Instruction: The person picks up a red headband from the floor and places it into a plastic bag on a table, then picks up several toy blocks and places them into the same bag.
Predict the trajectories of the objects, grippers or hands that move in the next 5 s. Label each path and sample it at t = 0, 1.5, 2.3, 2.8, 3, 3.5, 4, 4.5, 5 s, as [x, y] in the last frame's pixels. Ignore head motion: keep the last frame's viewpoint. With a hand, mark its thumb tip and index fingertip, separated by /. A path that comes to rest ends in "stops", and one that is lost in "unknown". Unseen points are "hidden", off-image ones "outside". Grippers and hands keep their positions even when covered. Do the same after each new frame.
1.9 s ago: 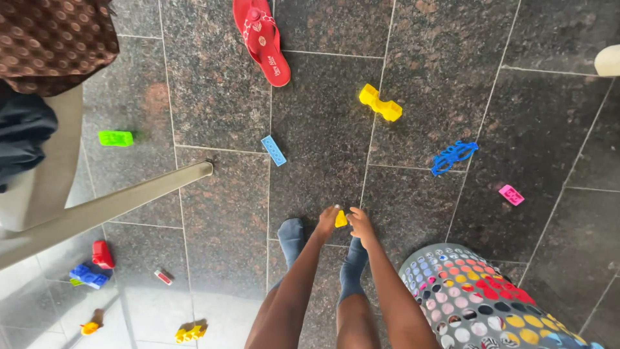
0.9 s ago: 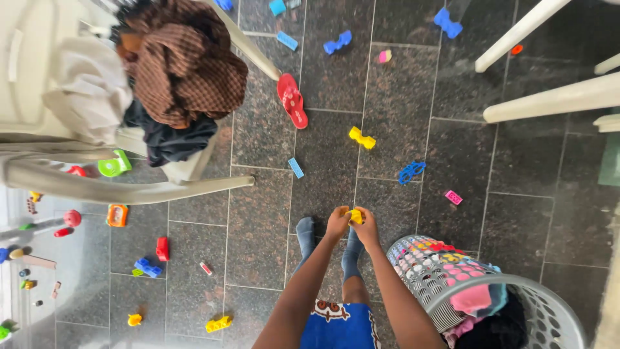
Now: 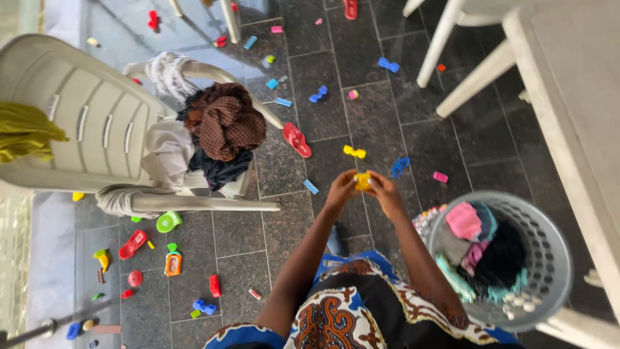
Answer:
yellow toy block: [362, 181] outside outside outside outside outside outside outside outside
left hand: [356, 178]/[357, 171] [611, 340]/[619, 339] outside outside outside outside outside outside outside
right hand: [371, 180]/[367, 172] outside outside outside outside outside outside outside outside

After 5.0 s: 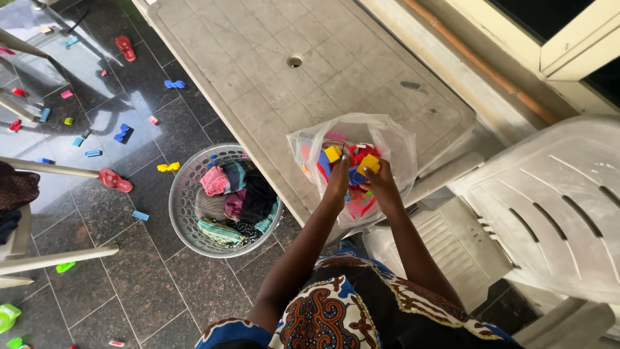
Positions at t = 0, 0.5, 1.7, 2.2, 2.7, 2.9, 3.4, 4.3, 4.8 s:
yellow toy block: [369, 165] [373, 157] [353, 168] [349, 167] [349, 166] [350, 167] [349, 170] [353, 170] [356, 162]
blue toy block: [356, 176] [352, 167] [335, 168] [334, 169] [334, 170] [335, 171] [334, 171] [338, 173] [341, 166]
left hand: [344, 157]/[352, 158] [345, 165]/[345, 160] [338, 182]/[329, 153] [337, 181]/[329, 154] [338, 184]/[331, 157] [340, 184]/[333, 158] [338, 182]/[335, 162] [345, 188]/[336, 160] [345, 178]/[336, 156]
right hand: [366, 169]/[371, 159] [380, 162]/[372, 146] [356, 180]/[352, 154] [350, 180]/[349, 153] [351, 179]/[348, 153] [352, 179]/[349, 153] [351, 182]/[345, 155] [349, 182]/[346, 153] [358, 174]/[356, 144]

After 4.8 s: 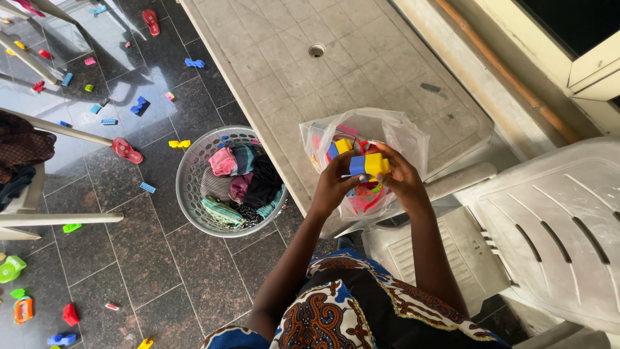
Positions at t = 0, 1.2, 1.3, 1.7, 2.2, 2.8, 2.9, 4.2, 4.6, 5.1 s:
yellow toy block: [377, 164] [381, 149] [375, 151] [362, 149] [363, 151] [353, 152] [352, 153] [353, 158] [375, 159] [395, 167]
blue toy block: [358, 166] [366, 149] [359, 152] [350, 152] [351, 155] [341, 157] [341, 158] [340, 158] [361, 161] [379, 169]
red, blue and yellow block stack: [335, 150] [336, 149] [333, 151] [330, 151] [331, 153] [326, 155] [325, 156] [327, 160] [336, 155] [350, 162]
left hand: [363, 178]/[356, 155] [347, 140]/[354, 150] [345, 138]/[351, 147] [340, 138]/[347, 147] [339, 145]/[348, 149] [326, 141]/[336, 143] [326, 143]/[335, 145] [341, 169]/[335, 151] [341, 158]/[326, 143] [348, 155]/[334, 152]
right hand: [378, 176]/[378, 145] [387, 147]/[383, 136] [381, 148]/[380, 139] [366, 147]/[368, 139] [369, 148]/[368, 141] [358, 148]/[357, 143] [358, 149]/[355, 144] [339, 163]/[346, 153] [359, 160]/[364, 152] [378, 170]/[384, 159]

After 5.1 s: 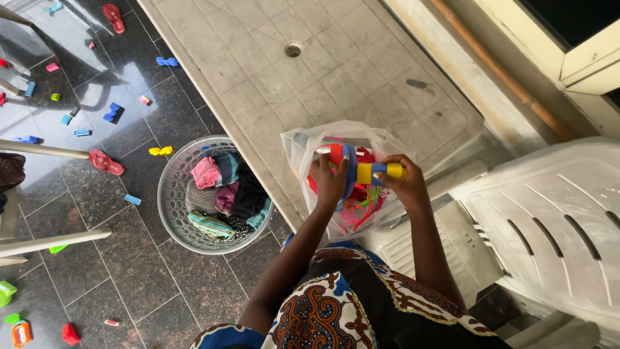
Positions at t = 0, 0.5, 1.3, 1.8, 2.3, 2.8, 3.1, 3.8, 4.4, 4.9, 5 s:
yellow toy block: [394, 171] [399, 175] [412, 190] [408, 184] [395, 179] [394, 177] [393, 175] [388, 178] [387, 185] [387, 182] [390, 178]
blue toy block: [379, 174] [382, 177] [393, 189] [390, 187] [376, 181] [375, 180] [374, 179] [368, 178] stops
red, blue and yellow block stack: [349, 168] [350, 169] [354, 185] [356, 195] [338, 181] [337, 182] [336, 182] [330, 180] stops
left hand: [346, 159]/[331, 156] [348, 161]/[332, 159] [371, 206]/[351, 163] [372, 209]/[351, 172] [359, 198]/[337, 163] [358, 203]/[331, 157] [357, 200]/[331, 159] [351, 195]/[341, 165] stops
right hand: [378, 174]/[382, 162] [378, 181]/[387, 167] [387, 202]/[398, 182] [387, 190]/[390, 175] [377, 196]/[384, 167] [376, 189]/[381, 167] [374, 184]/[379, 165] [371, 195]/[376, 166] [373, 204]/[373, 177] [372, 196]/[374, 173] [375, 183]/[376, 170]

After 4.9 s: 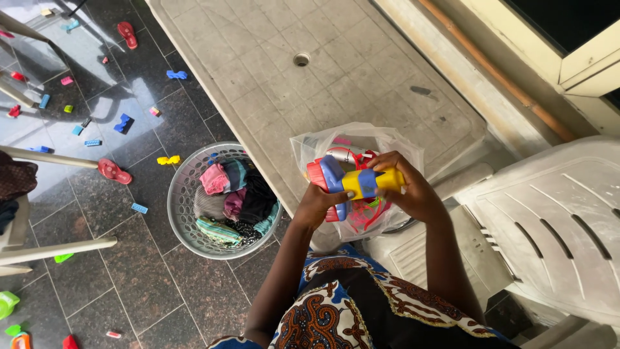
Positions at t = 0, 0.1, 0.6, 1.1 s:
blue toy block: [367, 183] [369, 180] [376, 175] [376, 170]
red, blue and yellow block stack: [333, 185] [333, 182] [341, 177] [349, 167]
left hand: [352, 197]/[348, 170] [353, 195]/[346, 170] [361, 192]/[354, 166] [355, 185]/[334, 165]
right hand: [374, 194]/[375, 172] [376, 182]/[377, 169] [381, 177]/[386, 161] [385, 167]/[385, 159]

